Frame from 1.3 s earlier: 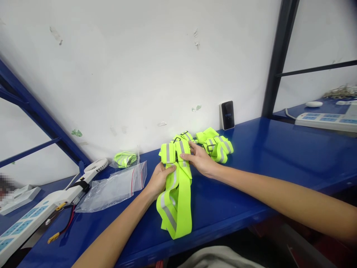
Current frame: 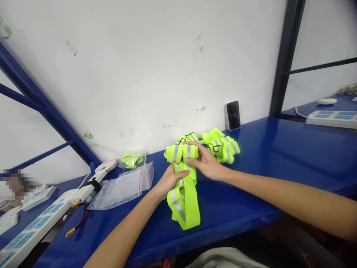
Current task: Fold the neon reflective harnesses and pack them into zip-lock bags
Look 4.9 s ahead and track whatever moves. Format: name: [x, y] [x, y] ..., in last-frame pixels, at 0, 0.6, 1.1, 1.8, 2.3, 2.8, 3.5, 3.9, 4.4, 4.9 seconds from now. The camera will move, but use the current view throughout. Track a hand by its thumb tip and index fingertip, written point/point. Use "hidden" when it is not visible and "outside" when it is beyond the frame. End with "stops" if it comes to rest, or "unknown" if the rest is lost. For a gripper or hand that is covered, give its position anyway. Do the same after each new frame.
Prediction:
neon yellow reflective harness: [182, 176] [182, 175] [180, 178] [180, 165] [186, 162] [185, 165] [190, 159] [189, 160] [187, 160] [184, 167]
left hand: [191, 171]/[190, 165] [190, 168]/[189, 167] [187, 168]/[186, 165] [179, 162]/[182, 158] [174, 156]/[179, 152] [182, 161]/[181, 155] [184, 170]/[177, 151] [184, 167]/[184, 171] [183, 166]/[187, 169] [187, 171]/[189, 166]
right hand: [187, 161]/[184, 145] [190, 160]/[181, 148] [188, 170]/[179, 165] [185, 167]/[186, 145] [189, 162]/[190, 142] [188, 165]/[187, 143] [188, 155]/[189, 147] [187, 160]/[188, 148] [184, 162]/[183, 148] [183, 169]/[180, 156]

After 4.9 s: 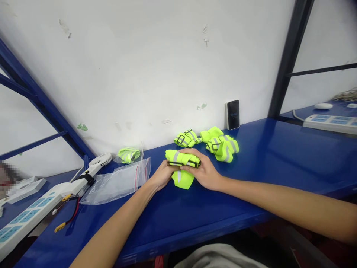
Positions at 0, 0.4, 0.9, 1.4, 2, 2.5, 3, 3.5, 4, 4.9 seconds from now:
neon yellow reflective harness: [182, 164] [182, 173] [187, 152] [184, 161] [185, 164] [188, 163] [186, 164] [193, 154] [190, 162] [188, 166]
clear zip-lock bag with red seal: [118, 183] [118, 183] [118, 183] [118, 183] [118, 183] [118, 183] [118, 183] [118, 183] [121, 182] [126, 181]
left hand: [185, 168]/[187, 163] [185, 175]/[184, 167] [179, 166]/[172, 145] [181, 163]/[178, 156] [184, 163]/[183, 160] [186, 162]/[182, 164] [184, 159]/[182, 163] [149, 181]/[153, 159] unknown
right hand: [183, 166]/[179, 152] [184, 178]/[175, 162] [187, 156]/[188, 144] [187, 159]/[180, 153] [187, 149]/[181, 151] [186, 149]/[185, 154] [184, 154]/[182, 152] [191, 144]/[191, 144] [186, 158]/[183, 157] [184, 163]/[181, 160]

